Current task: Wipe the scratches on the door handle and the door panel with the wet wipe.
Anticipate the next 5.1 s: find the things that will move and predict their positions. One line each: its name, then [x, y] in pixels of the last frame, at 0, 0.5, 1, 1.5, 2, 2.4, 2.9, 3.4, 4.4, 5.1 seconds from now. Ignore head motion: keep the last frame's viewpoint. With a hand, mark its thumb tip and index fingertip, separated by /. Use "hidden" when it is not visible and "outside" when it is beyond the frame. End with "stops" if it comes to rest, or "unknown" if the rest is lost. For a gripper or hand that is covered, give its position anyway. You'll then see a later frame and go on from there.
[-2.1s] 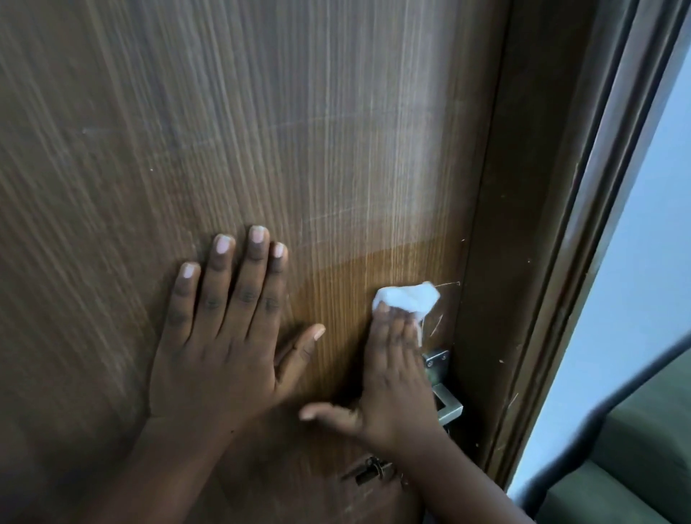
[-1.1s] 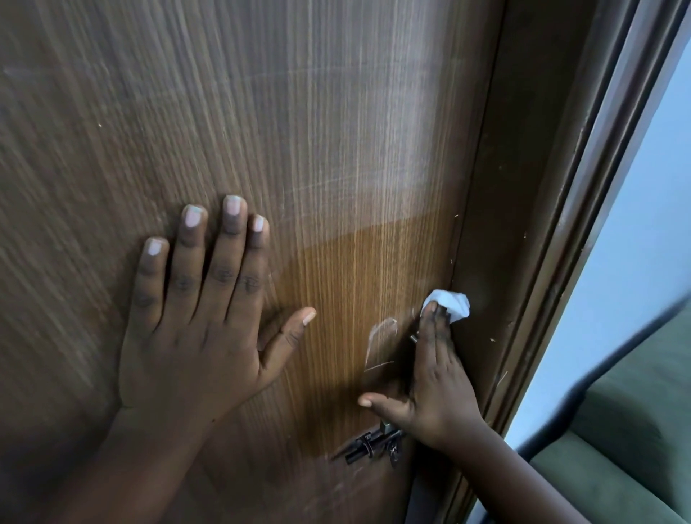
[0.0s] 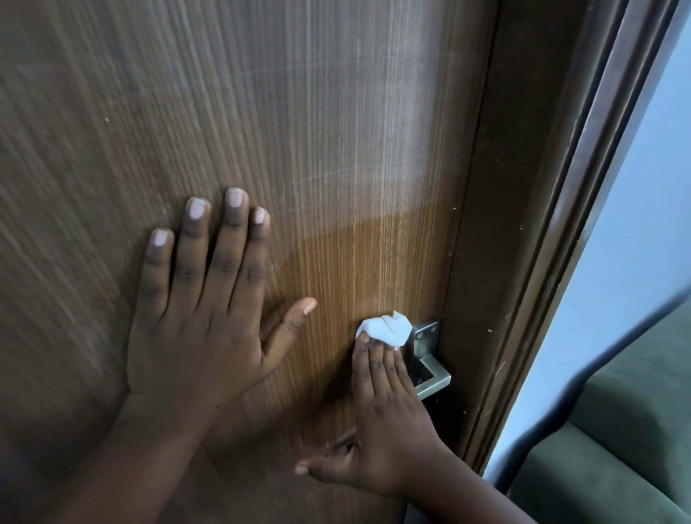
white wet wipe: [387, 330] [384, 353] [378, 370] [386, 360] [400, 343] [400, 333] [396, 371] [346, 396] [463, 224] [449, 306]
right hand: [295, 467]/[363, 331] [298, 484]/[364, 346] [248, 432]/[370, 350] [305, 455]/[356, 353] [320, 435]/[372, 336] [319, 418]/[369, 325] [324, 467]/[369, 363] [283, 509]/[322, 398] [357, 315]/[447, 217] [376, 372]/[438, 288]

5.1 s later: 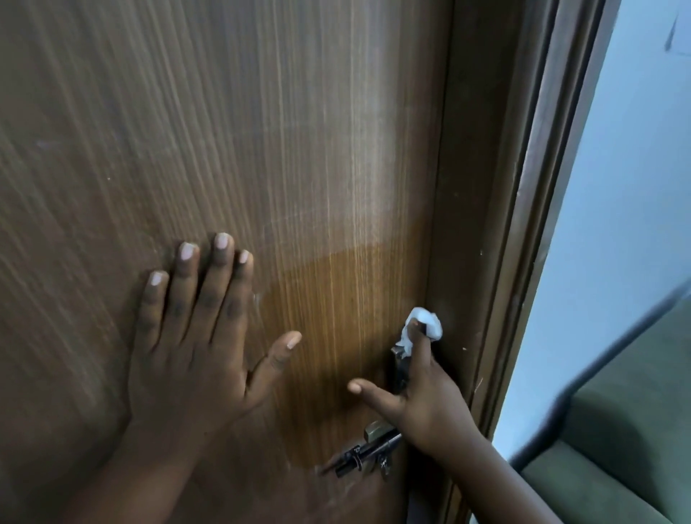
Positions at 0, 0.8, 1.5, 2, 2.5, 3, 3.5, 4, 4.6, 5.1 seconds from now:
white wet wipe: [422, 326] [422, 255] [306, 315] [314, 371] [325, 333] [343, 360] [352, 313] [277, 296] [306, 394] [263, 307]
left hand: [283, 320]/[229, 247] [281, 319]/[228, 248] [275, 332]/[233, 257] [295, 336]/[234, 266] [270, 376]/[165, 288] [259, 419]/[143, 286] [210, 434]/[131, 325] [212, 400]/[149, 303] [257, 398]/[144, 304] [256, 410]/[149, 300]
right hand: [355, 391]/[414, 309] [333, 321]/[415, 233] [243, 437]/[283, 321] [342, 409]/[329, 411] [365, 406]/[331, 376] [379, 428]/[346, 391] [372, 364]/[324, 325] [304, 374]/[259, 333] [315, 451]/[292, 439] [265, 334]/[248, 321]

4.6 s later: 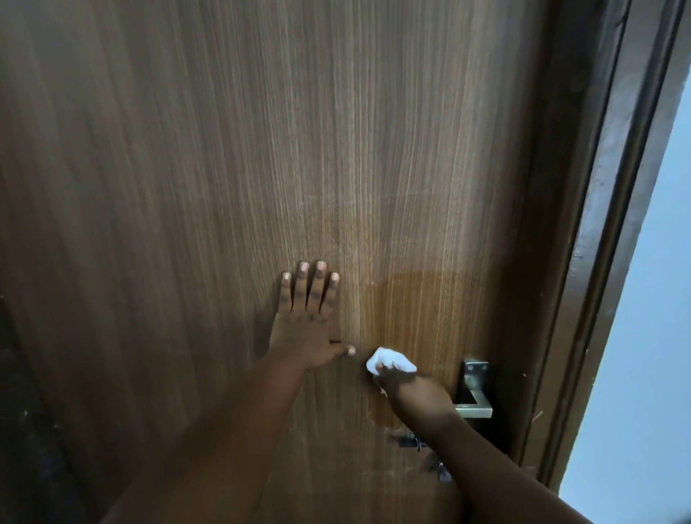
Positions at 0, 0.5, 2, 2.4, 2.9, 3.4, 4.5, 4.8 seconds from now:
white wet wipe: [390, 362] [376, 291] [409, 422] [447, 433] [451, 432] [407, 413] [412, 278] [362, 254]
left hand: [360, 343]/[324, 268] [358, 350]/[326, 268] [348, 357]/[328, 280] [348, 358]/[326, 282] [348, 358]/[327, 281] [350, 356]/[330, 277] [324, 328]/[315, 262] [234, 315]/[211, 238]
right hand: [386, 401]/[374, 385] [373, 305]/[366, 297] [407, 437]/[405, 430] [459, 445]/[455, 432] [470, 435]/[464, 424] [402, 423]/[398, 418] [426, 329]/[404, 293] [382, 306]/[355, 271]

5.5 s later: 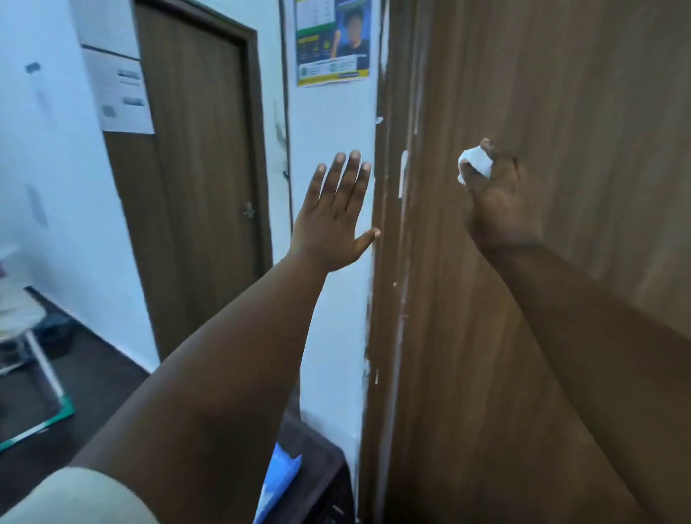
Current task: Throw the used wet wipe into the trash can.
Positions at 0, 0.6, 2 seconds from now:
white wet wipe: [475, 163] [252, 280] [111, 422]
left hand: [378, 223]/[360, 162] [194, 320]/[151, 269] [59, 427]/[36, 408]
right hand: [484, 186]/[480, 157] [267, 313]/[248, 295] [118, 430]/[114, 421]

